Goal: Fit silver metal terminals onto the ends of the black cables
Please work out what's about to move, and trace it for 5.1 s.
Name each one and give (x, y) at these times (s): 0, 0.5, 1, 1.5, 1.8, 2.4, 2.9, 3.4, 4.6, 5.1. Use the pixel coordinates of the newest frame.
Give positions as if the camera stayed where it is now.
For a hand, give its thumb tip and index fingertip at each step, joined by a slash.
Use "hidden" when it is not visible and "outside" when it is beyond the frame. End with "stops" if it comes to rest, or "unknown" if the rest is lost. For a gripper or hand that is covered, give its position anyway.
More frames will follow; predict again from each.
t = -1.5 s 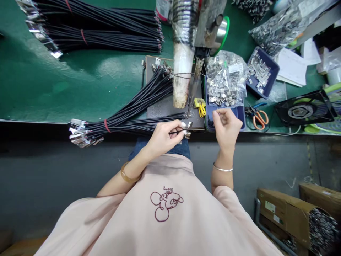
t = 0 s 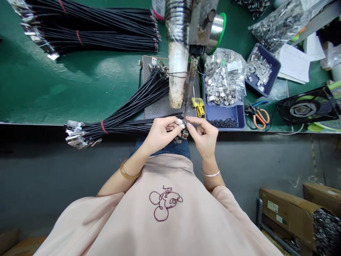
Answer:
silver metal terminal: (185, 124) (187, 123) (188, 121) (187, 122) (187, 121) (187, 120) (189, 124) (183, 132) (186, 124) (190, 122)
thin solder wire: (206, 96) (204, 99) (210, 110) (222, 124) (223, 110) (223, 108) (224, 109) (229, 105) (216, 112) (218, 112)
left hand: (184, 127)/(183, 129) (184, 125)/(182, 129) (183, 123)/(180, 128) (183, 124)/(181, 128) (184, 122)/(180, 127) (184, 120)/(179, 126) (184, 127)/(181, 131) (177, 130)/(177, 132) (185, 128)/(183, 131) (184, 130)/(183, 133)
right hand: (189, 123)/(187, 122) (197, 125)/(196, 124) (223, 122)/(218, 121) (214, 132)/(217, 126) (193, 124)/(193, 126) (191, 122)/(191, 125) (197, 126)/(196, 127) (225, 113)/(226, 115) (192, 127)/(191, 128) (196, 127)/(196, 128)

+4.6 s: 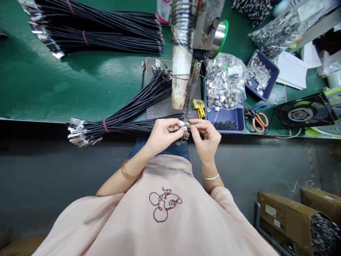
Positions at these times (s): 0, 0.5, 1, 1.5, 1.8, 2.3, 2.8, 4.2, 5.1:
thin solder wire: (217, 114) (220, 114) (219, 117) (221, 114) (224, 114) hidden hidden (220, 116) (219, 115)
left hand: (186, 129)/(184, 132) (185, 130)/(184, 134) (187, 130)/(181, 133) (186, 130)/(181, 134) (181, 125)/(177, 123) (186, 134)/(186, 134) (186, 127)/(182, 127) stops
right hand: (193, 128)/(192, 129) (198, 128)/(197, 129) (191, 136)/(188, 135) (195, 126)/(194, 128) (197, 122)/(195, 124) (220, 114)/(221, 120) (208, 113)/(211, 115) (192, 128)/(189, 132) (191, 129)/(189, 134)

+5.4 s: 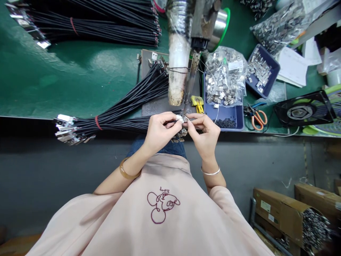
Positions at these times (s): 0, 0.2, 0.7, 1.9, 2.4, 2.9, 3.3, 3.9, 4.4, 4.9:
black cable: (169, 123) (169, 122) (169, 120) (170, 120) (170, 121) (170, 122) (170, 121) (168, 119) (170, 127) (169, 134)
silver metal terminal: (185, 119) (186, 117) (186, 116) (185, 118) (185, 118) (186, 119) (186, 118) (186, 116) (188, 122) (188, 129)
left hand: (181, 122)/(182, 127) (181, 120)/(183, 125) (181, 119)/(183, 123) (180, 120)/(182, 124) (181, 122)/(184, 123) (180, 121)/(184, 123) (180, 122)/(184, 123) (180, 119)/(182, 123) (181, 126)/(181, 129) (180, 134)/(181, 136)
right hand: (189, 122)/(188, 126) (189, 124)/(188, 128) (189, 123)/(188, 129) (189, 124)/(188, 130) (188, 122)/(187, 127) (188, 124)/(187, 129) (188, 122)/(187, 127) (188, 123)/(187, 127) (203, 124)/(201, 124) (198, 128)/(196, 134)

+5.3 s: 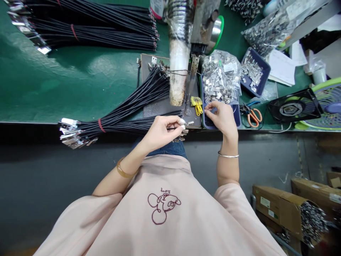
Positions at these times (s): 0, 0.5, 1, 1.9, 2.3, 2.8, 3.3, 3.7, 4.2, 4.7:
silver metal terminal: (191, 123) (188, 116) (187, 117) (187, 119) (188, 125) (190, 124) (185, 119) stops
left hand: (183, 129)/(183, 130) (182, 124)/(178, 127) (182, 125)/(177, 128) (181, 127)/(177, 130) (181, 128)/(179, 132) (183, 126)/(186, 128) (182, 123)/(183, 124) (182, 120)/(183, 121) stops
right hand: (206, 111)/(205, 112) (198, 120)/(198, 120) (189, 120)/(186, 125) (187, 120)/(187, 129) (190, 118)/(188, 125) (212, 125)/(209, 116) (190, 125)/(190, 127) (190, 122)/(191, 124) (190, 123)/(190, 126) (189, 122)/(188, 124)

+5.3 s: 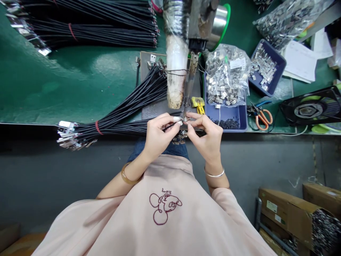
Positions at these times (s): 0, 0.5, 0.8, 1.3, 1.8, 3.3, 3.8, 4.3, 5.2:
right hand: (189, 125)/(188, 128) (189, 126)/(188, 128) (189, 124)/(188, 127) (188, 129)/(185, 131) (188, 124)/(187, 128) (229, 111)/(231, 110) (221, 106)/(226, 110) (221, 104)/(224, 109) (218, 112)/(213, 114)

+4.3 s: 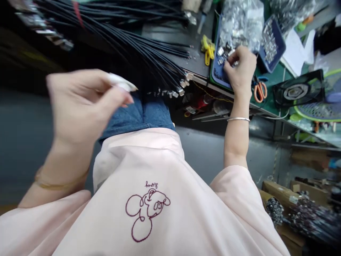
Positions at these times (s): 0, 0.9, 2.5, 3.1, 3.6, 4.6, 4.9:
black cable: hidden hidden hidden (163, 40) (162, 56) (164, 53) (163, 49)
silver metal terminal: hidden hidden hidden hidden (228, 60) (187, 49) (196, 44)
left hand: (134, 97)/(137, 95) (129, 162)/(120, 167) (169, 135)/(160, 138) (166, 47)/(166, 47) (175, 56)/(176, 61) (182, 55)/(179, 63) (183, 52)/(179, 59)
right hand: (228, 63)/(232, 64) (225, 67)/(221, 63) (223, 57)/(232, 52) (222, 59)/(224, 65) (232, 64)/(231, 67) (186, 58)/(184, 57) (197, 57)/(194, 45)

